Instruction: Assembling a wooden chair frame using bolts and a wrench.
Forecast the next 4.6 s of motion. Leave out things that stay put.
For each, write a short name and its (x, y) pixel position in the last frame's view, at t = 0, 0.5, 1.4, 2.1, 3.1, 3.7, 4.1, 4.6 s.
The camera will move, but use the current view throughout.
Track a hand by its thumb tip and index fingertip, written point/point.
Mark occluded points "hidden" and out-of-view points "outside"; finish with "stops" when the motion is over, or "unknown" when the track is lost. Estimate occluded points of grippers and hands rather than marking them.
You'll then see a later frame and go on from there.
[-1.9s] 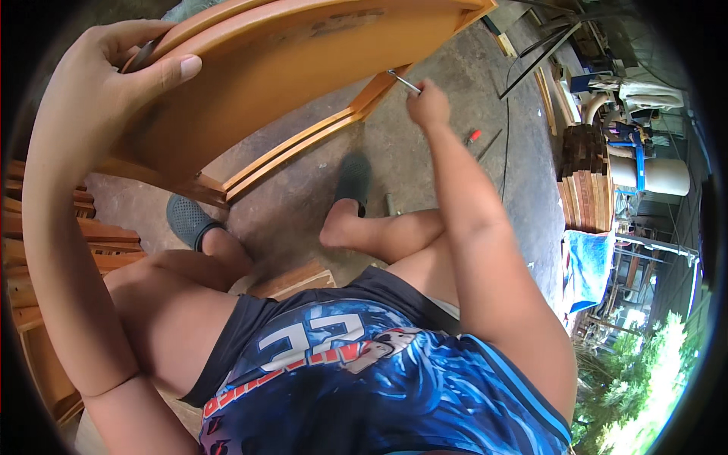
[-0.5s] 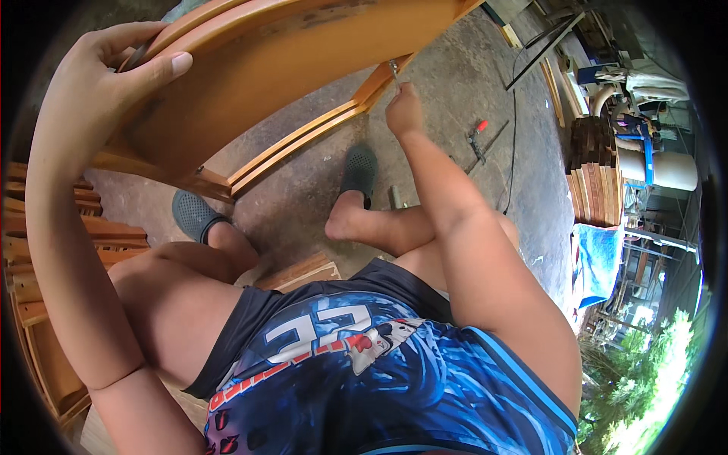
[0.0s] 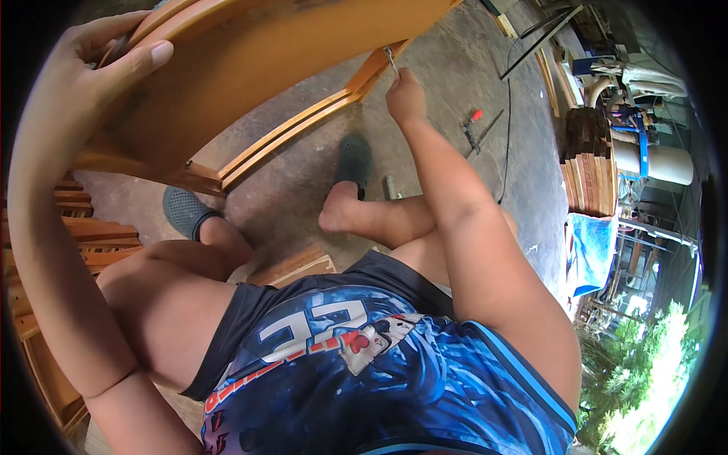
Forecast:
wooden folding chair frame: (262, 74) (257, 74) (252, 32) (289, 50) (292, 60) (281, 62) (275, 61) (293, 67)
silver wrench: (396, 68) (392, 47) hidden (393, 75) (387, 67) (390, 58) hidden hidden
left hand: (162, 54)/(161, 29) (160, 47)/(156, 16) (174, 69)/(159, 35) (163, 65)/(146, 28) (171, 63)/(150, 28) (172, 62)/(150, 30) (155, 39)/(149, 24) (157, 57)/(153, 54)
right hand: (398, 78)/(397, 75) (397, 33)/(395, 29) (344, 36)/(344, 36) (393, 119)/(389, 116) (390, 62)/(387, 61) (389, 62)/(390, 57) (367, 105)/(366, 96) (427, 171)/(423, 174)

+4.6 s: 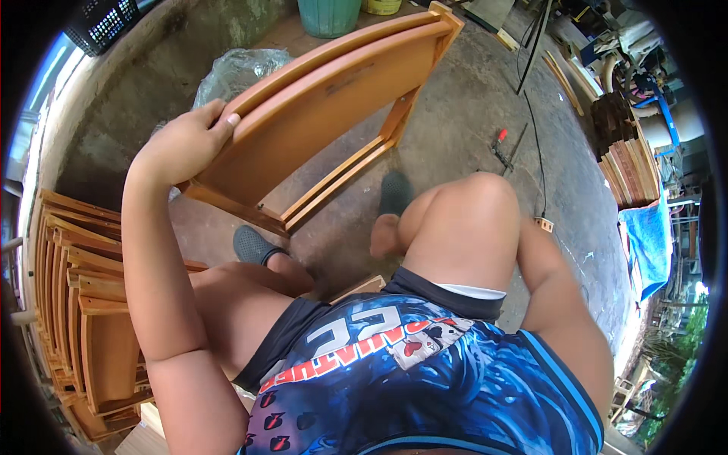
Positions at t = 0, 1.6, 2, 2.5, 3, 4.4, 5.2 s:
wooden folding chair frame: (318, 119) (315, 131) (311, 130) (291, 144) (261, 153) (292, 137) (304, 163)
silver wrench: hidden (480, 84) (449, 87) (370, 137) hidden hidden hidden
clear plastic wrap: (237, 75) (237, 75) (237, 75) (237, 75) (237, 75) (239, 107) (233, 114)
left hand: (233, 118)/(226, 117) (252, 93)/(237, 105) (248, 144)/(229, 112) (245, 133)/(227, 105) (168, 117)/(190, 127) (205, 151)/(187, 150) (215, 141)/(211, 143)
right hand: (458, 191)/(457, 196) (444, 36)/(452, 47) (409, 20)/(417, 40) (307, 106)/(317, 111) (239, 231)/(241, 236) (295, 103)/(279, 71) (317, 126)/(302, 93)

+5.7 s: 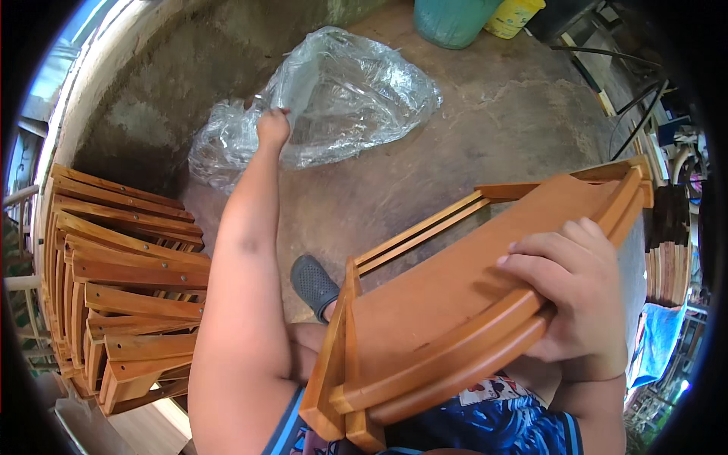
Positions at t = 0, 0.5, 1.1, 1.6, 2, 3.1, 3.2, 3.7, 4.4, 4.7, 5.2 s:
wooden folding chair frame: (455, 284) (500, 354) (489, 394) (489, 394) (489, 394) (489, 394) (489, 394) (502, 319) (469, 307) (467, 324) (451, 340)
silver wrench: hidden (262, 8) hidden hidden hidden outside outside hidden hidden hidden hidden
clear plastic wrap: (318, 108) (477, 231) outside (353, 431) (369, 432) outside outside hidden hidden hidden hidden
left hand: (282, 108)/(286, 111) (369, 15)/(441, 68) unknown
right hand: (514, 317)/(520, 262) (534, 418)/(540, 343) (339, 454)/(291, 439) outside/(429, 419) outside/(472, 426) (589, 28)/(588, 16) (588, 49)/(589, 36) (615, 305)/(626, 240) (421, 314)/(444, 298) (455, 322)/(464, 323) (427, 266)/(407, 227)

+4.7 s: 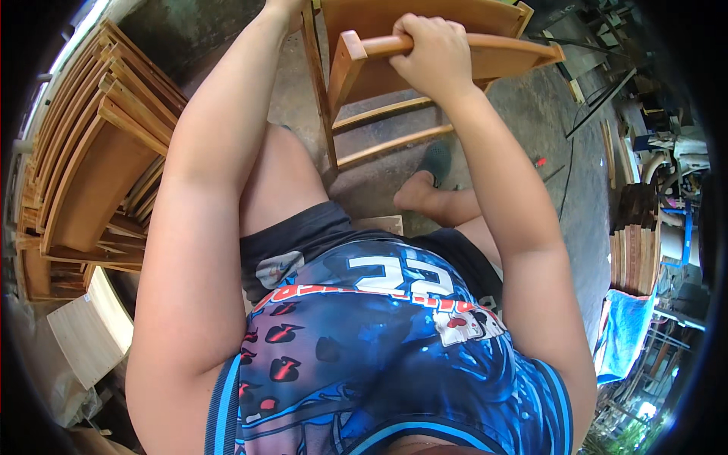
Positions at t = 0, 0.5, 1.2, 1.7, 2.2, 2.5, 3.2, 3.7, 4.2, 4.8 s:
wooden folding chair frame: (409, 74) (395, 61) (388, 59) (397, 53) (389, 54) (390, 58) (384, 57) (383, 66) (375, 64) (384, 74)
silver wrench: hidden hidden (233, 279) (243, 267) (243, 267) (243, 267) (243, 267) (243, 267) (243, 267) hidden
small plastic bag of hardware: hidden hidden (213, 290) (216, 286) (216, 284) (220, 281) (222, 280) (226, 282) (218, 286) hidden
left hand: outside outside (243, 287)/(241, 283) (220, 294)/(218, 300) (212, 291)/(209, 289) (219, 282)/(217, 278) (219, 278)/(217, 283) (218, 286)/(218, 287) (182, 270)/(187, 273) (346, 81)/(307, 59)
right hand: (396, 46)/(399, 33) (377, 10)/outside (413, 7)/outside (423, 5)/outside (421, 3)/outside (424, 6)/outside (417, 5)/outside (419, 8)/outside (394, 12)/outside (387, 22)/(379, 3)

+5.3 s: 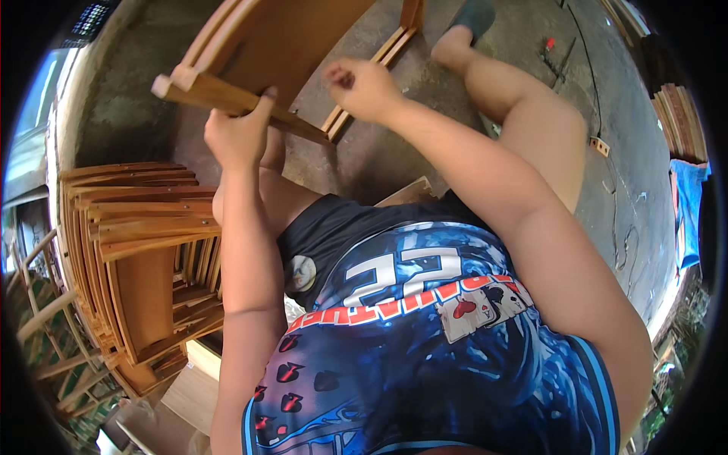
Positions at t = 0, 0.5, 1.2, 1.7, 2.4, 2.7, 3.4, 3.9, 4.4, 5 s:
wooden folding chair frame: (296, 51) (261, 76) (252, 77) (251, 81) (249, 82) (250, 83) (249, 84) (246, 82) stops
left hand: (269, 94)/(251, 98) (237, 109)/(222, 108) (238, 110)/(229, 103) (243, 110)/(228, 104) (239, 111)/(234, 102) (239, 111)/(233, 103) (238, 112)/(233, 102) (239, 106)/(229, 103) stops
right hand: (330, 86)/(327, 75) (264, 123)/(262, 120) (276, 115)/(272, 116) (275, 112)/(270, 114) (276, 111)/(269, 115) (279, 111)/(271, 117) (278, 112)/(271, 118) (276, 114)/(274, 117) (277, 120)/(278, 121) (284, 119)/(279, 119)

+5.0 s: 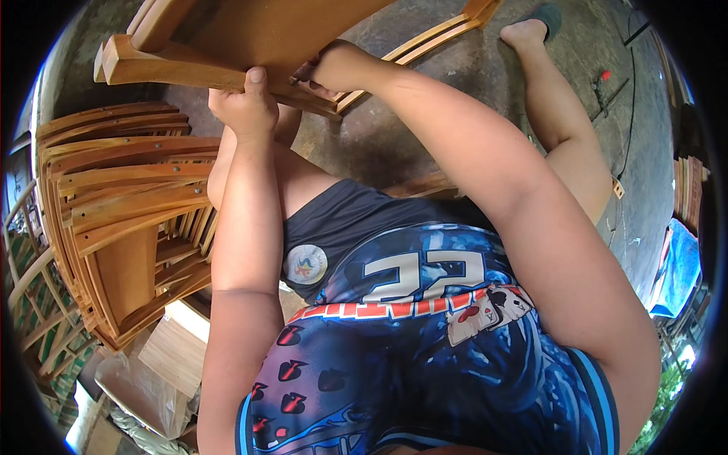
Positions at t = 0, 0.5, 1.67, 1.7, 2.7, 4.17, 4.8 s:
wooden folding chair frame: (273, 32) hidden (270, 34) (271, 34) (328, 11) outside (322, 60)
right hand: (313, 83)/(306, 81) (304, 76)/(298, 77) (300, 84)/(298, 76) (299, 83)/(297, 77) (306, 110)/(315, 92) (312, 102)/(324, 68) (332, 114)/(326, 86)

